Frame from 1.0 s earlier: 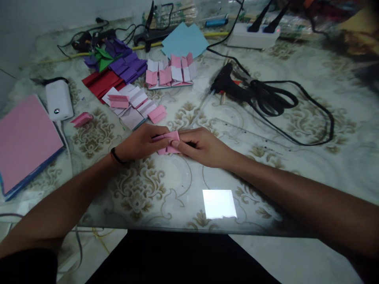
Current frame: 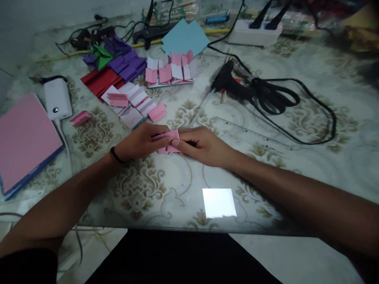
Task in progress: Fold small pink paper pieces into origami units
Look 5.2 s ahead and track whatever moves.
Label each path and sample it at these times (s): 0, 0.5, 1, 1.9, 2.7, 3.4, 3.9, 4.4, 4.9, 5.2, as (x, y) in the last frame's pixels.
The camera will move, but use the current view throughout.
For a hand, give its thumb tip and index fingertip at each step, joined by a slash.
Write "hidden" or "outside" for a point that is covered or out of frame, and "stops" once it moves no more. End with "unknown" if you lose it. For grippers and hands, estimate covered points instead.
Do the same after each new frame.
folded pink paper unit: (168, 141) (167, 141) (167, 142) (165, 140) (163, 137) stops
left hand: (171, 140)/(157, 144) (170, 140)/(155, 143) (171, 140)/(156, 144) (171, 137)/(159, 145) (168, 131)/(165, 134) (168, 130)/(157, 138) stops

